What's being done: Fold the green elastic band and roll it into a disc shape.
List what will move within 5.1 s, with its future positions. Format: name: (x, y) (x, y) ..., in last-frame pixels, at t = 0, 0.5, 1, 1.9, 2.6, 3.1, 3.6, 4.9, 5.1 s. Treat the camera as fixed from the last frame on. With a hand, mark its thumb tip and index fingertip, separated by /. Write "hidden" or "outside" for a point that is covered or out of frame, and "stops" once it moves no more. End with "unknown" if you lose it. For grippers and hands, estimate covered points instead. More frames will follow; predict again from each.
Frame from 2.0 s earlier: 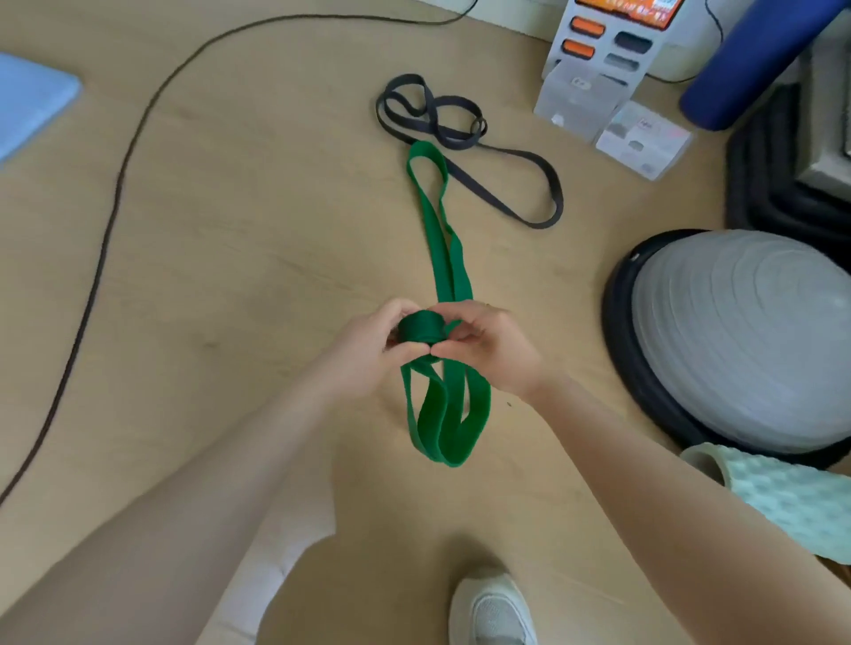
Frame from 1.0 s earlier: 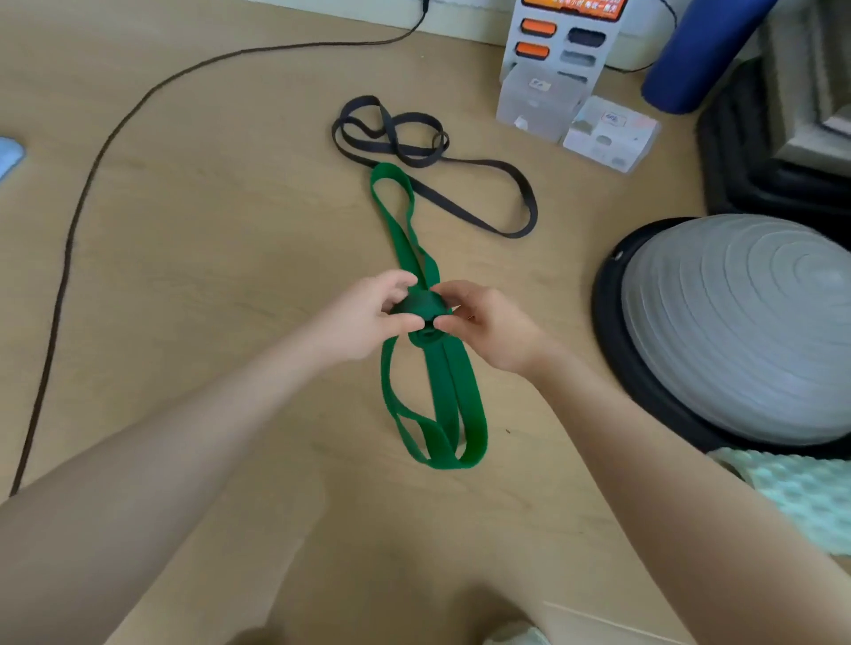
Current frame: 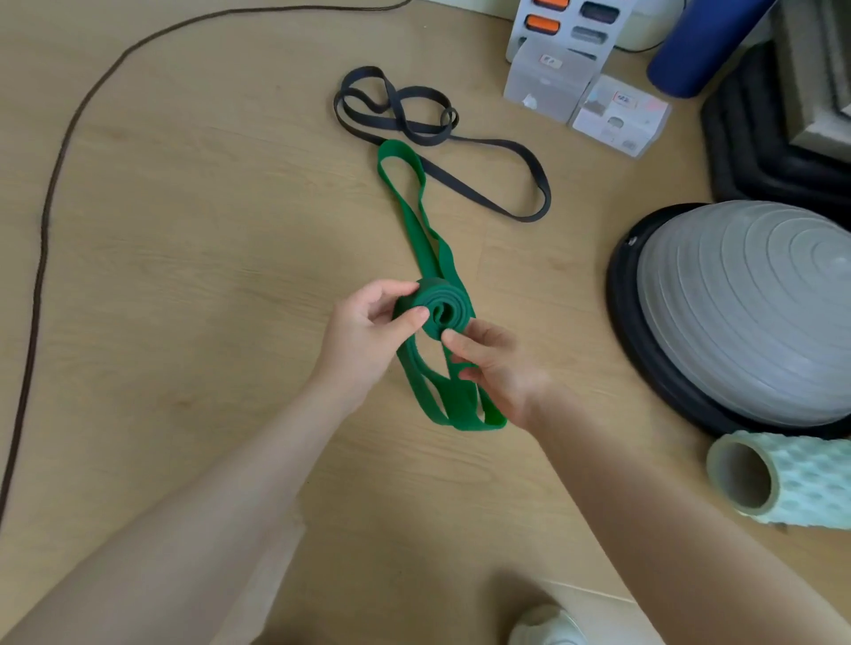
green elastic band: (437, 309) (415, 351) (421, 330) (421, 330) (338, 330) (360, 326) (385, 329) (417, 314) (445, 320)
left hand: (426, 312)/(424, 287) (420, 364)/(410, 328) (403, 340)/(386, 317) (402, 339)/(402, 312) (336, 354)/(320, 318) (347, 358)/(325, 325) (373, 352)/(362, 317) (394, 338)/(386, 273) (433, 346)/(417, 278)
right hand: (437, 332)/(433, 328) (425, 364)/(412, 331) (441, 344)/(428, 320) (429, 357)/(421, 332) (358, 345)/(346, 310) (378, 335)/(371, 307) (409, 345)/(410, 287) (447, 319)/(434, 296) (476, 327)/(461, 309)

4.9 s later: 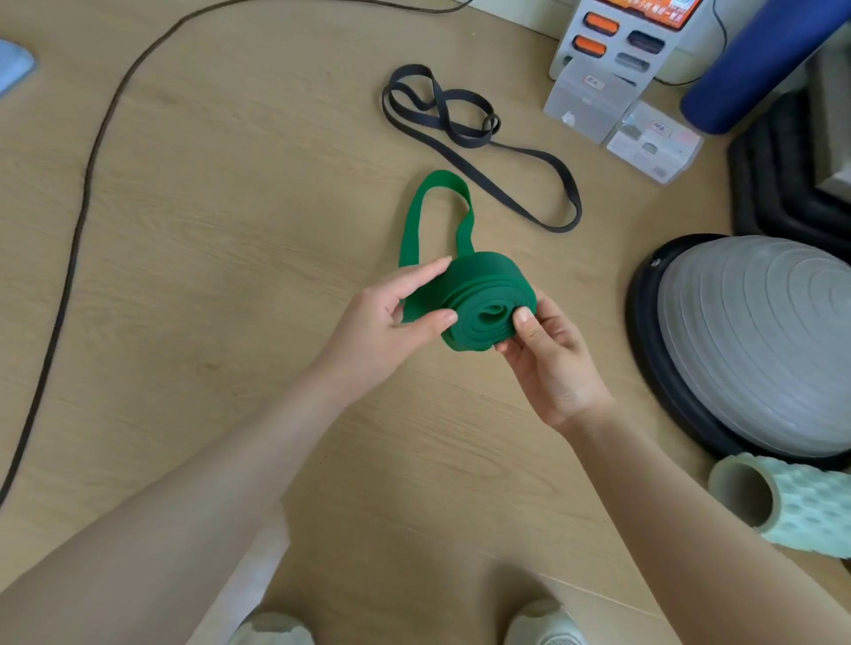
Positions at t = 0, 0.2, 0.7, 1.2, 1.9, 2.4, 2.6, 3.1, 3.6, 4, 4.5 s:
green elastic band: (479, 298) (502, 307) (515, 306) (462, 328) (424, 340) (431, 258) (445, 175) (439, 257) (377, 288) (321, 343) (318, 331)
left hand: (458, 317)/(455, 256) (493, 330)/(487, 263) (480, 331)/(480, 274) (453, 329)/(460, 286) (411, 357)/(422, 305) (402, 298)/(391, 221) (398, 209)/(396, 121) (420, 253)/(404, 211) (359, 295)/(341, 246) (313, 325)/(309, 291) (297, 308)/(280, 315)
right hand: (512, 305)/(491, 284) (530, 317)/(511, 300) (545, 315)/(532, 288) (491, 333)/(500, 262) (447, 346)/(435, 318) (464, 257)/(451, 229) (484, 174)/(462, 146) (464, 264)/(451, 259) (400, 294)/(386, 289) (327, 323)/(323, 294) (321, 319)/(311, 284)

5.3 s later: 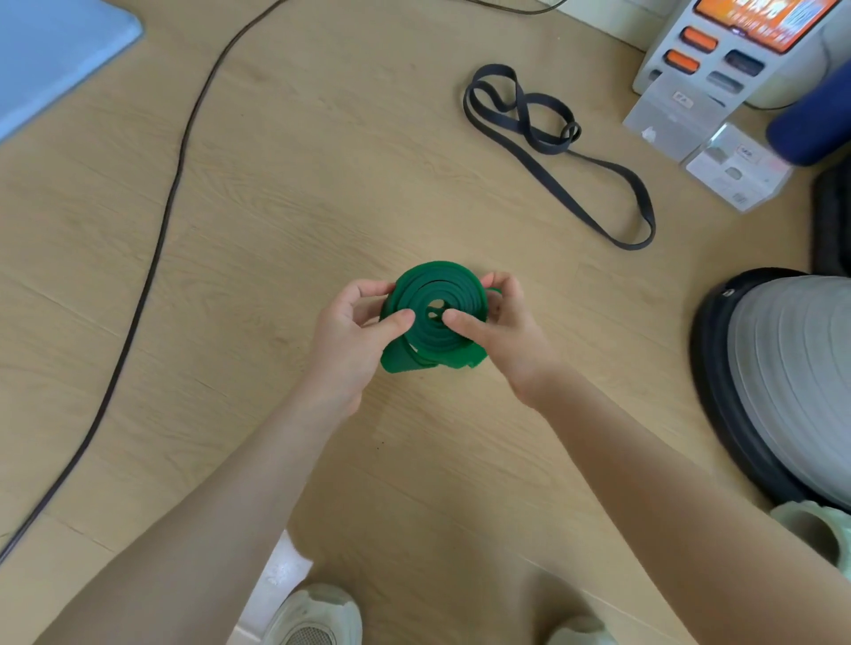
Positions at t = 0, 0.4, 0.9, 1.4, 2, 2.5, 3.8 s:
green elastic band: (436, 309) (362, 301) (286, 328) (270, 277) (316, 290) (402, 308) (438, 336)
left hand: (411, 310)/(400, 287) (343, 320)/(331, 312) (275, 342)/(256, 343) (259, 294)/(241, 292) (298, 301)/(283, 293) (378, 296)/(387, 261) (429, 323)/(434, 303)
right hand: (444, 307)/(469, 286) (437, 362)/(434, 324) (463, 338)/(492, 322) (429, 271)/(428, 261) (449, 365)/(471, 371) (402, 284)/(389, 253) (461, 341)/(455, 279)

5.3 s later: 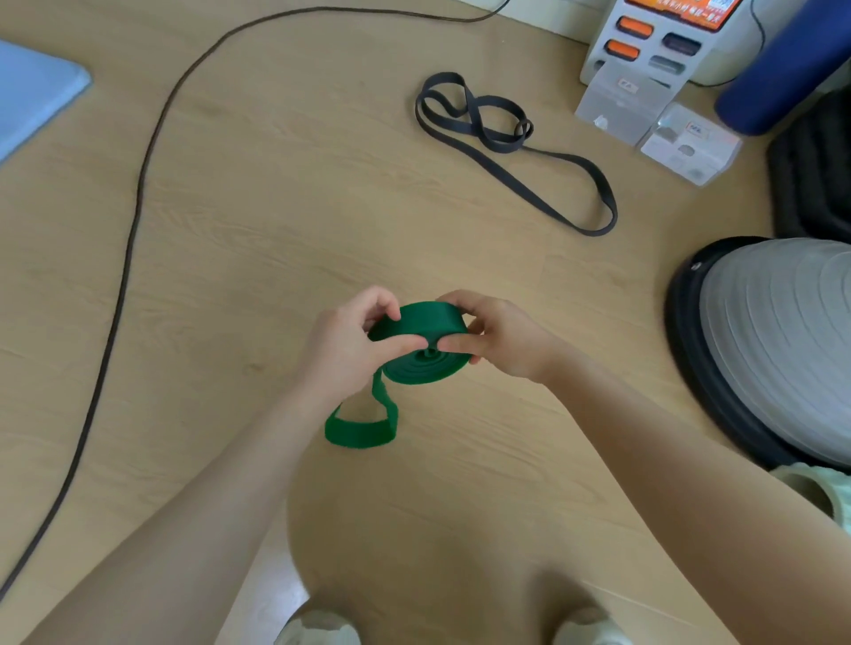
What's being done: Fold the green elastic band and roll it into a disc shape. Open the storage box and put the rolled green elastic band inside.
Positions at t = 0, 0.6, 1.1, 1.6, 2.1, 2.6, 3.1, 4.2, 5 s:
green elastic band: (423, 340) (460, 292) (434, 357) (435, 359) (430, 328) (434, 304) (439, 288) (629, 60) (658, 78)
left hand: (424, 337)/(403, 319) (429, 312)/(419, 271) (426, 351)/(436, 321) (406, 360)/(408, 339) (381, 321)/(381, 314) (379, 300)/(380, 299) (406, 300)/(397, 262) (600, 50)/(601, 12) (640, 70)/(641, 52)
right hand: (437, 337)/(427, 312) (486, 297)/(466, 284) (448, 334)/(446, 280) (451, 345)/(440, 321) (456, 321)/(446, 312) (464, 312)/(451, 306) (459, 307)/(444, 306) (716, 98)/(710, 104) (680, 144)/(692, 125)

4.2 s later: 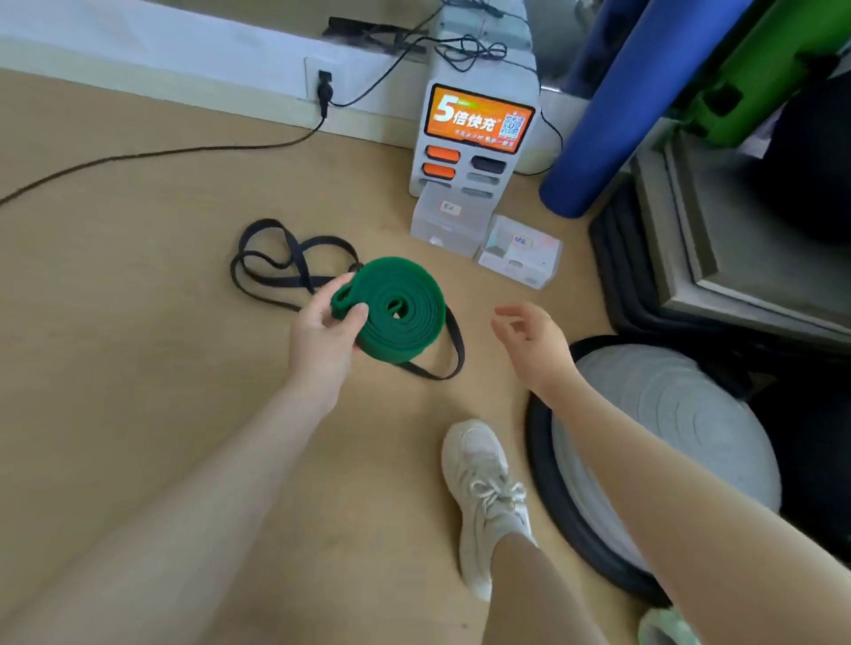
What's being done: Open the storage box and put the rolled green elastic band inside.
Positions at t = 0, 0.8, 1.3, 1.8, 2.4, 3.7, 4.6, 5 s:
green elastic band: (395, 309) (465, 222) (473, 247) (493, 290) (497, 300) (519, 282) (508, 296) (508, 302)
clear hinged storage box with paper-lined lid: (520, 251) (520, 251) (521, 255) (512, 273) (512, 278) (530, 273) (522, 283) (520, 286)
left hand: (363, 303)/(352, 270) (448, 216)/(445, 198) (456, 239)/(463, 220) (485, 272)/(503, 262) (494, 272)/(514, 265) (511, 257)/(519, 251) (499, 299)/(508, 267) (501, 302)/(513, 268)
right hand: (494, 314)/(494, 306) (509, 259)/(516, 236) (533, 300)/(530, 273) (536, 258)/(532, 255) (537, 286)/(539, 279) (505, 297)/(539, 269) (503, 307)/(532, 274) (512, 313)/(530, 284)

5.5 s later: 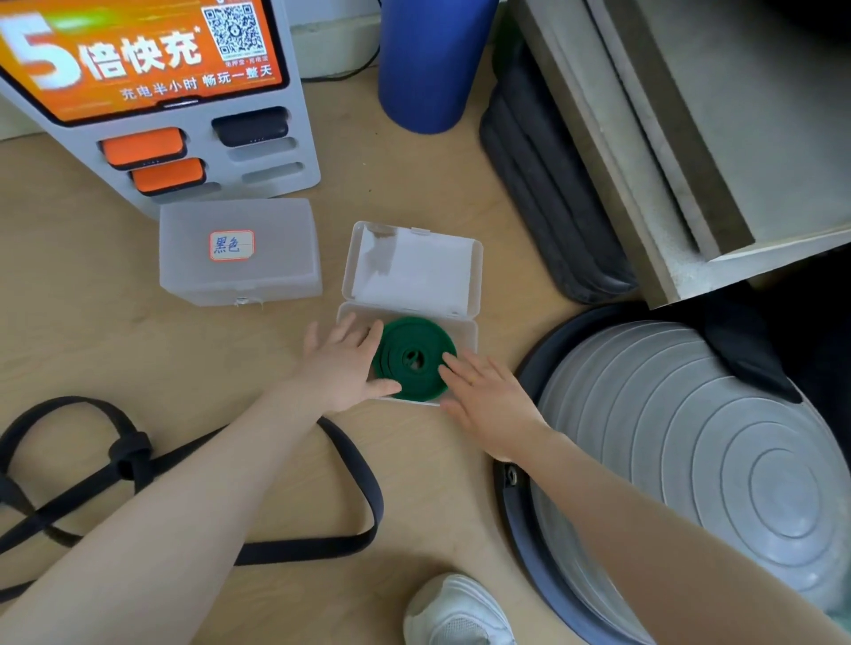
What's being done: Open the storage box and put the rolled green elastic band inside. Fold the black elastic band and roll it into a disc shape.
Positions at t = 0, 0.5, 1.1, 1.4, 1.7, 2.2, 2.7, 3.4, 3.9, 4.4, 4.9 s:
green elastic band: (414, 358) (413, 353) (431, 250) (421, 251) stops
black elastic band: (138, 473) (138, 473) (138, 473) (138, 473) (138, 473) (148, 488) outside outside outside outside outside
clear hinged storage box with paper-lined lid: (411, 314) (404, 313) (420, 219) stops
left hand: (402, 378)/(380, 314) (340, 350)/(318, 336) (360, 287)/(347, 264) (284, 313)/(297, 298) (120, 479)/(141, 451) outside/(133, 619) outside outside outside outside outside
right hand: (434, 397)/(439, 357) (468, 361)/(480, 339) (475, 280)/(474, 253) (400, 310)/(378, 284) (266, 466)/(252, 463) (319, 477)/(313, 457) outside outside outside outside/(380, 634) outside

